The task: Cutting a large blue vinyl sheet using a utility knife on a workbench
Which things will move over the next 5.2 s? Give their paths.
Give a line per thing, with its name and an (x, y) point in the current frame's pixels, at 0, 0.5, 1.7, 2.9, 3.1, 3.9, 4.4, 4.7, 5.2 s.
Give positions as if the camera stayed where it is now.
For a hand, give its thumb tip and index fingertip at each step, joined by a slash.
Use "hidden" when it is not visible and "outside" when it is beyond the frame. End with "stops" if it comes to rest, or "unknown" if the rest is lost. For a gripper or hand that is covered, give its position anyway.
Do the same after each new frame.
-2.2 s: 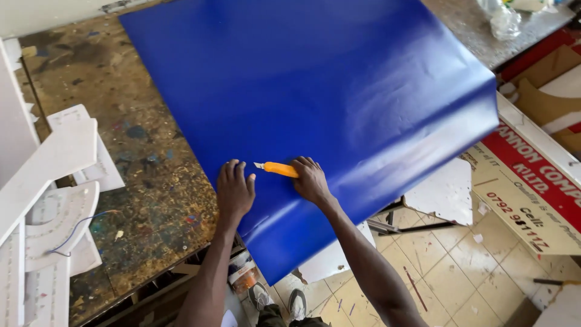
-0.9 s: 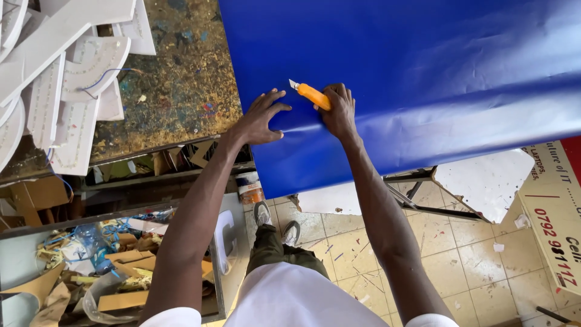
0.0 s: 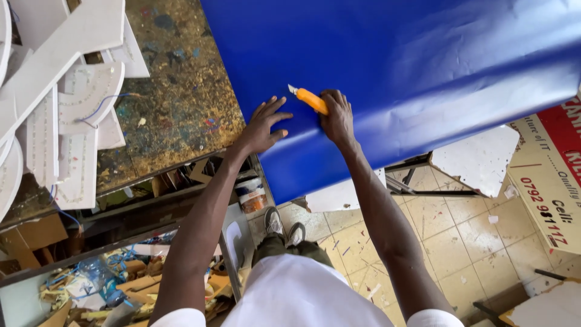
large blue vinyl sheet: (381, 50) (368, 54) (384, 20) outside stops
left hand: (288, 130)/(294, 115) (265, 152)/(257, 148) (269, 145)/(269, 148) (269, 139)/(251, 130) (270, 139)/(256, 133) (270, 138)/(260, 136) (262, 136)/(267, 143) (261, 135)/(268, 142) (261, 137)/(251, 135)
right hand: (315, 108)/(321, 105) (315, 109)/(322, 107) (324, 112)/(322, 107) (316, 103)/(313, 88) stops

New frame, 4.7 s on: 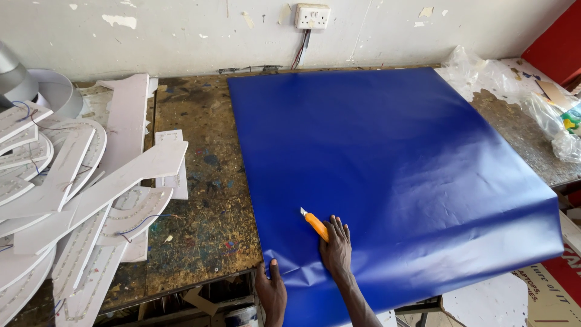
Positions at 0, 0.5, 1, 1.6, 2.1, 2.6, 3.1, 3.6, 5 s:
orange utility knife: (316, 224) (315, 224) (316, 225) (326, 234) (312, 249) (311, 249) (310, 254) (309, 252) (340, 259)
large blue vinyl sheet: (376, 169) (379, 170) (384, 184) stops
left hand: (273, 260)/(277, 267) (272, 262)/(262, 258) (303, 262)/(300, 249) (304, 271)/(300, 251) (302, 266)/(302, 250) (297, 268)/(303, 253) (296, 267)/(302, 253) (296, 267)/(300, 253) (304, 271)/(304, 247)
right hand: (324, 234)/(323, 222) (323, 234)/(323, 221) (323, 235)/(323, 222) (322, 243)/(330, 242) (307, 263)/(320, 257) (307, 262)/(319, 256) (312, 267)/(318, 261) (311, 265)/(317, 259) (342, 255)/(332, 253)

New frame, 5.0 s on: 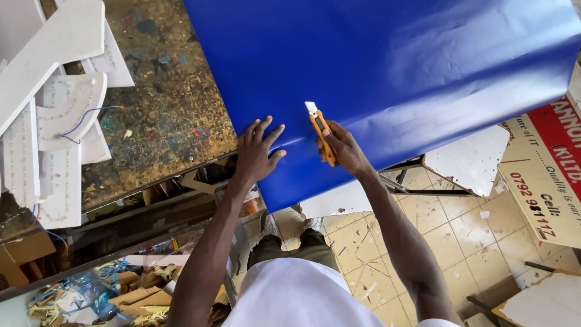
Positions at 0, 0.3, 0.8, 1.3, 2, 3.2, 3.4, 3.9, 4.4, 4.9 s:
orange utility knife: (322, 134) (307, 143) (303, 143) (301, 139) (301, 138) (297, 138) (297, 141) (296, 139) (295, 140) (306, 138)
right hand: (325, 130)/(314, 129) (311, 147)/(309, 141) (311, 144)/(300, 134) (307, 141)/(304, 135) (307, 140)/(305, 134) (306, 136)/(297, 132) (305, 139)/(298, 135) (303, 137)/(297, 134) (304, 136)/(298, 135) (315, 132)/(307, 130)

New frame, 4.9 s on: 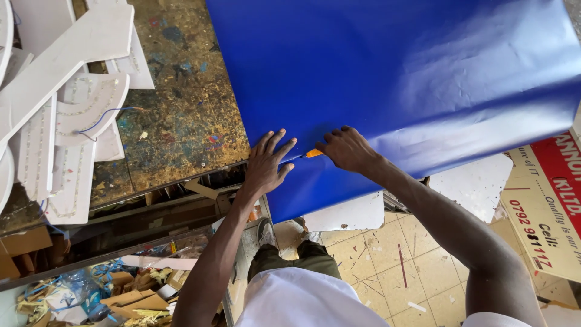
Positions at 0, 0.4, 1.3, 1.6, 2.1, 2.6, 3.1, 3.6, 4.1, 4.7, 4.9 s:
orange utility knife: (316, 153) (316, 156) (314, 138) (311, 140) (309, 147) (305, 153) (302, 154) (303, 155) (301, 155) (305, 155) (312, 153)
left hand: (293, 163)/(295, 140) (291, 160)/(296, 139) (271, 162)/(267, 151) (274, 169)/(256, 167) (277, 170)/(267, 163) (287, 162)/(266, 153) (273, 154)/(272, 169) (285, 158)/(273, 166) stops
right hand: (326, 147)/(318, 145) (330, 151)/(317, 146) (319, 144)/(319, 141) (320, 146)/(319, 142) (320, 152)/(318, 146) (316, 155)/(314, 150) (313, 155)/(311, 151) (313, 158)/(303, 149) (314, 156)/(301, 149) (318, 157)/(314, 153) (324, 154)/(315, 149)

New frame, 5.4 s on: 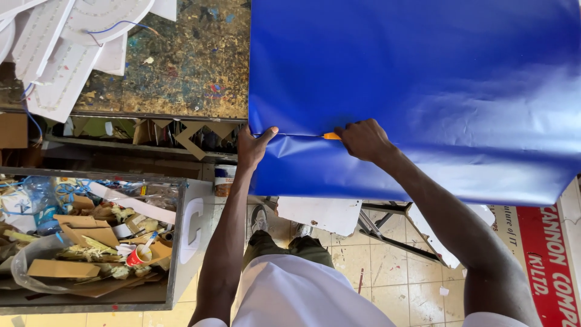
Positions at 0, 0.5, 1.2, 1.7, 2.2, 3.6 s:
orange utility knife: (333, 136) (342, 136) (336, 138) (329, 137) (331, 135) (388, 141)
left hand: (277, 127)/(265, 130) (253, 122)/(236, 123) (339, 109)/(333, 88) (342, 116)/(330, 87) (341, 116)/(329, 87) (345, 120)/(334, 91)
right hand: (344, 139)/(336, 132) (356, 140)/(346, 132) (351, 141)/(342, 133) (344, 142)/(340, 139) (344, 137)/(342, 141) (402, 143)/(392, 137)

